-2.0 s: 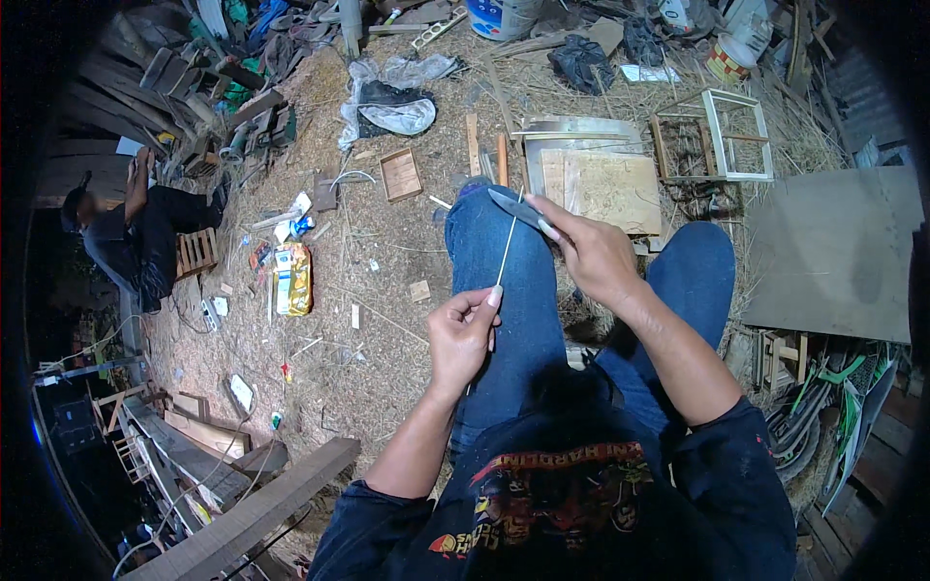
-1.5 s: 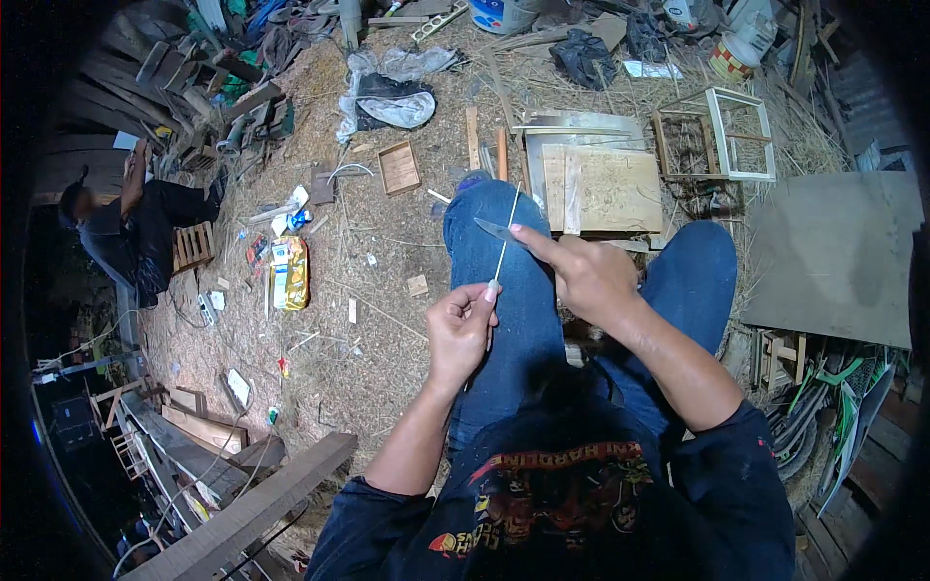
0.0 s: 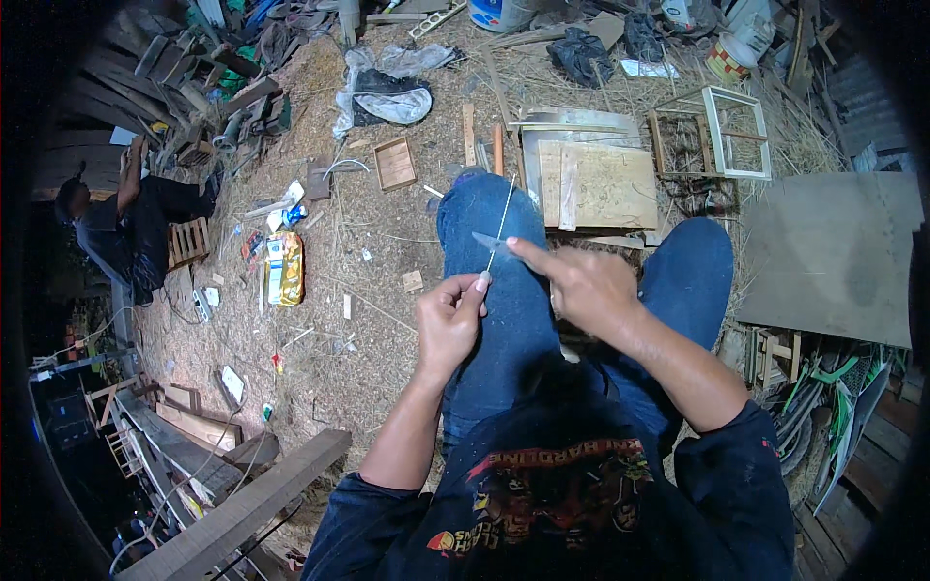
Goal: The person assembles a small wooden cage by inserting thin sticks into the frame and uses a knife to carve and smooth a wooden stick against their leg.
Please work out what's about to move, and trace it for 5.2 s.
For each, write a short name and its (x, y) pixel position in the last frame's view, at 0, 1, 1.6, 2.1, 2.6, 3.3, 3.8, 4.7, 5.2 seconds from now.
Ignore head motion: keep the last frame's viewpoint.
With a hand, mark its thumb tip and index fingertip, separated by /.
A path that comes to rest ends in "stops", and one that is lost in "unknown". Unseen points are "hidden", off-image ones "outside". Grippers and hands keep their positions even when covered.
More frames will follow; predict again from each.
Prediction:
small knife with dark handle: (514, 251) (512, 248) (518, 238) (519, 234) (516, 244) (504, 259) (490, 274) (480, 310) (490, 320)
thin wooden stick: (485, 275) (485, 280) (487, 258) (490, 251) (491, 251) (496, 244) (498, 236) (512, 234) (506, 229)
left hand: (484, 281)/(487, 282) (477, 300)/(481, 304) (480, 270)/(475, 270) (481, 268)/(478, 269) (464, 301)/(462, 297) (469, 296)/(469, 295) (443, 234)/(432, 247) (542, 207)/(519, 197) (537, 204)/(510, 206)
right hand: (558, 267)/(518, 239) (552, 265)/(512, 239) (556, 254)/(520, 223) (553, 259)/(515, 228) (550, 264)/(513, 235) (542, 286)/(502, 252) (533, 297)/(492, 266) (517, 333)/(484, 300) (533, 325)/(485, 306)

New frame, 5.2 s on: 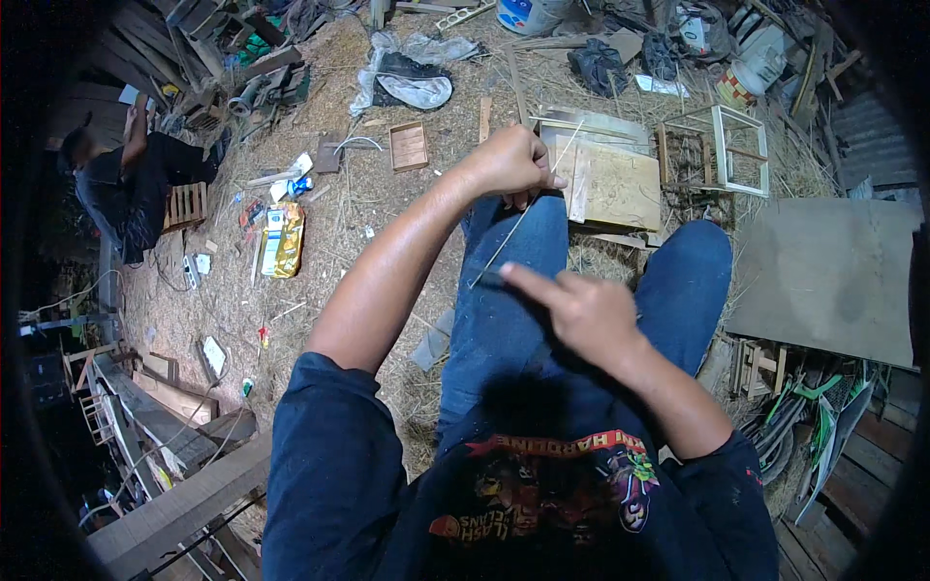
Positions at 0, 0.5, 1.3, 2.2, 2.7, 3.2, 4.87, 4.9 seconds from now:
small knife with dark handle: (511, 285) (546, 214) (544, 216) (529, 247) (506, 277) (510, 269) (570, 172) (567, 171)
thin wooden stick: (529, 205) (533, 205) (533, 207) (535, 207) (536, 205) (534, 205) (507, 255) (502, 257)
left hand: (561, 184)/(535, 184) (560, 186)/(535, 179) (560, 181)/(537, 174) (560, 179)/(541, 172) (562, 181)/(541, 174) (561, 186)/(539, 179) (511, 254)/(512, 273) (507, 254)/(509, 274)
right hand: (552, 294)/(509, 269) (578, 245)/(547, 207) (579, 248)/(545, 212) (564, 277)/(526, 244) (546, 295)/(508, 262) (548, 288)/(512, 256) (544, 175)/(546, 189) (547, 177)/(549, 188)

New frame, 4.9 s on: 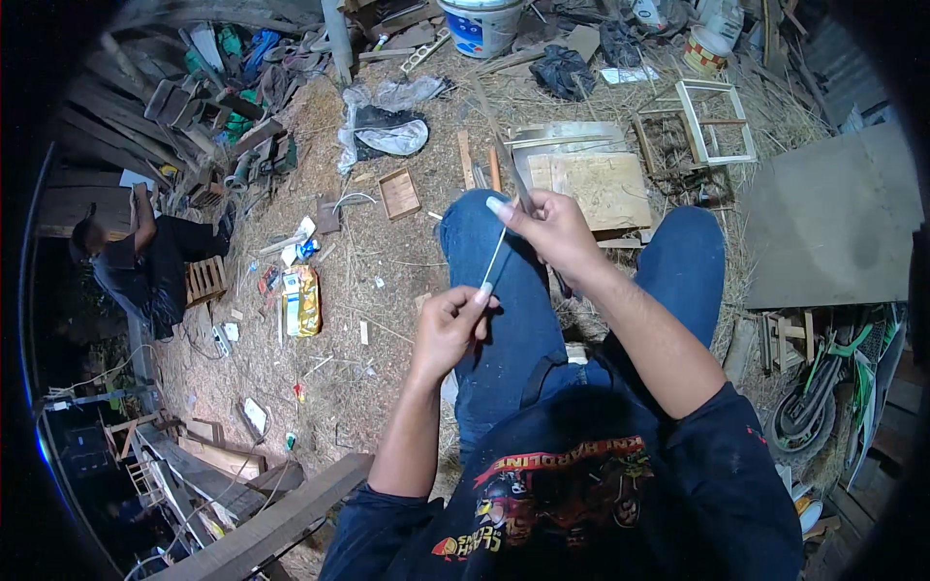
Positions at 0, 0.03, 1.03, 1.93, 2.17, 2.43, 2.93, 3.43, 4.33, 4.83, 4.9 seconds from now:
small knife with dark handle: (526, 200) (524, 200) (506, 276) (512, 238) (510, 252) (517, 236) (502, 274) (516, 240) (515, 242) (506, 252) (517, 233)
left hand: (487, 291)/(494, 307) (484, 292)/(492, 308) (482, 288)/(488, 321) (486, 291)/(490, 323) (489, 293)/(492, 322) (489, 295)/(492, 323) (477, 285)/(485, 318) (475, 284)/(481, 315) stops
right hand: (500, 211)/(508, 222) (504, 211)/(512, 219) (523, 290)/(511, 275) (525, 261)/(513, 248) (525, 267)/(512, 255) (528, 260)/(516, 248) (524, 282)/(507, 271) (531, 264)/(515, 253) (529, 259)/(518, 247) (529, 260)/(517, 246) (536, 247)/(526, 233)

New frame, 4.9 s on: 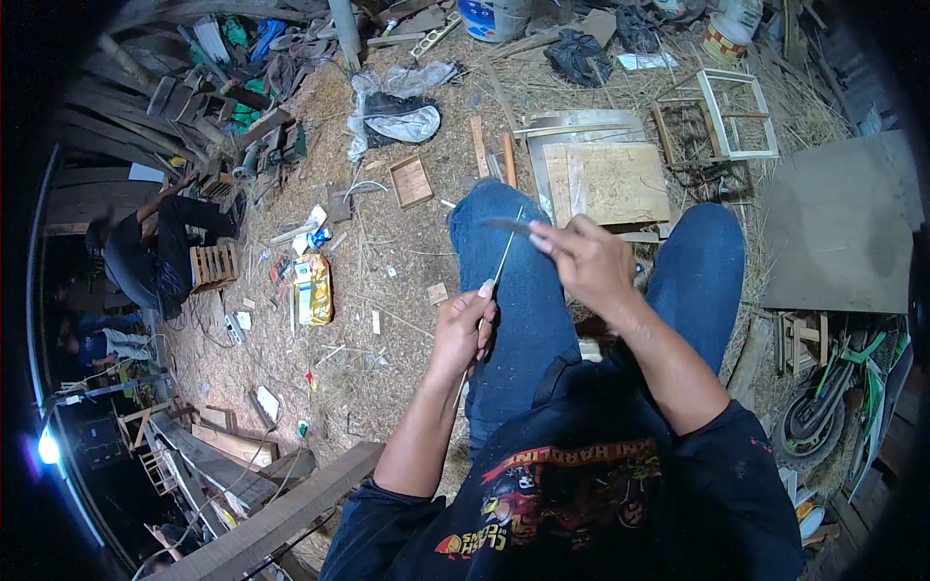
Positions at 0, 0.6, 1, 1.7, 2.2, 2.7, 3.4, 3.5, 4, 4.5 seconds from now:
left hand: (482, 283)/(488, 318) (480, 282)/(486, 317) (481, 290)/(488, 321) (490, 294)/(495, 327) (489, 293)/(494, 325) (489, 307)/(499, 336) (502, 309)/(506, 332) (501, 308)/(505, 331) stops
right hand: (550, 245)/(540, 230) (541, 240)/(532, 228) (550, 223)/(541, 209) (541, 247)/(531, 231) (531, 241)/(524, 228) (537, 236)/(530, 223) (540, 251)/(529, 234) stops

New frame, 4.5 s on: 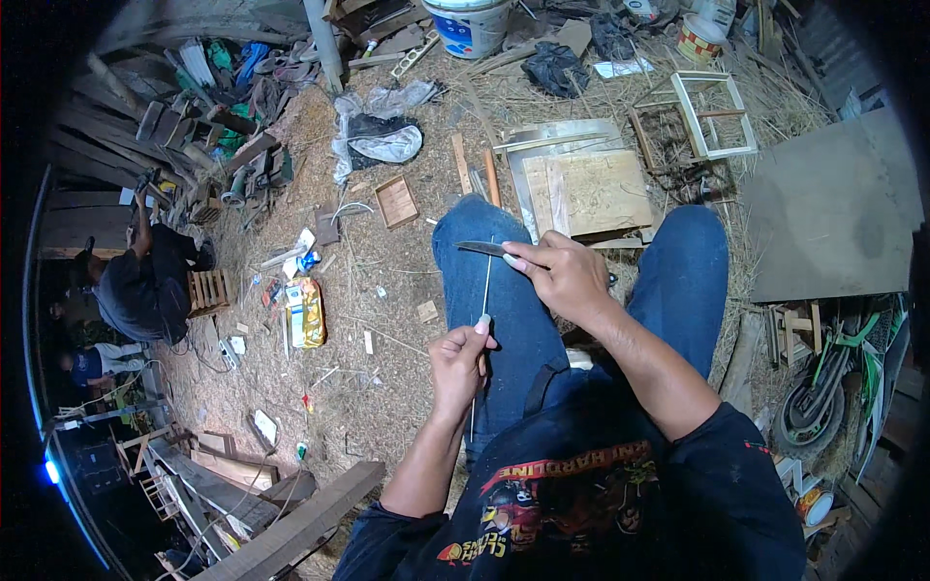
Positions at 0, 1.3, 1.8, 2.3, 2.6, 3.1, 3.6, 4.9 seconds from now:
small knife with dark handle: (506, 253) (527, 233) (564, 212) (564, 204) (544, 228) (556, 207) (565, 206) (575, 183)
thin wooden stick: (482, 331) (482, 334) (498, 335) (501, 323) (497, 293) (500, 288) (510, 269) (570, 221)
left hand: (481, 322)/(492, 347) (480, 326)/(491, 349) (489, 336)/(501, 361) (497, 322)/(510, 342) (489, 294)/(508, 315) (488, 312)/(502, 328) (490, 336)/(500, 352) (571, 222)/(573, 229)
right hand: (521, 264)/(512, 248) (522, 246)/(518, 232) (523, 221)/(526, 236) (514, 210)/(521, 230) (497, 248)/(507, 262) (510, 222)/(510, 233) (524, 212)/(520, 223) (565, 201)/(579, 185)

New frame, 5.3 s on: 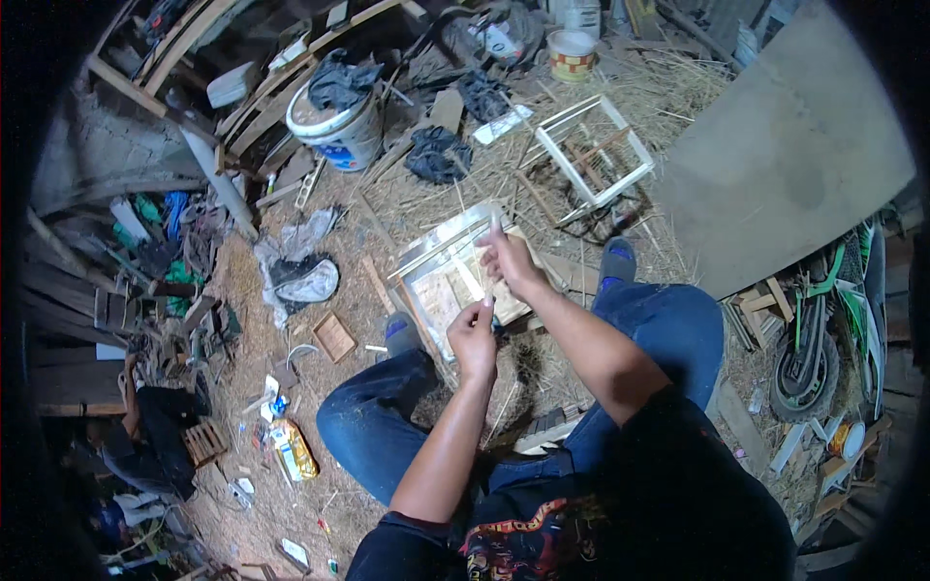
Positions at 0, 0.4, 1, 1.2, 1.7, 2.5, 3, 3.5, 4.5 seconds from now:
thin wooden stick: (490, 295) (574, 200) (671, 115) (669, 108) (646, 84) (537, 222) (527, 221) (517, 221) (505, 223)
pale wooden cage frame: (594, 151) (594, 151) (575, 150) (567, 136) (519, 104) (455, 279) (457, 291) (471, 286) (465, 294)
left hand: (487, 299)/(488, 302) (572, 222)/(567, 231) (604, 202)/(598, 196) (583, 185)/(578, 183) (481, 107)/(469, 124) (365, 307)/(384, 310) (379, 314)/(386, 315) (456, 272)/(427, 258) (457, 277)/(440, 264)
right hand: (484, 235)/(483, 251) (576, 154)/(571, 160) (674, 96)/(672, 98) (669, 94)/(664, 94) (642, 101)/(642, 91) (539, 222)/(531, 209) (543, 225)/(527, 222) (538, 226)/(533, 227) (528, 230)/(522, 227)

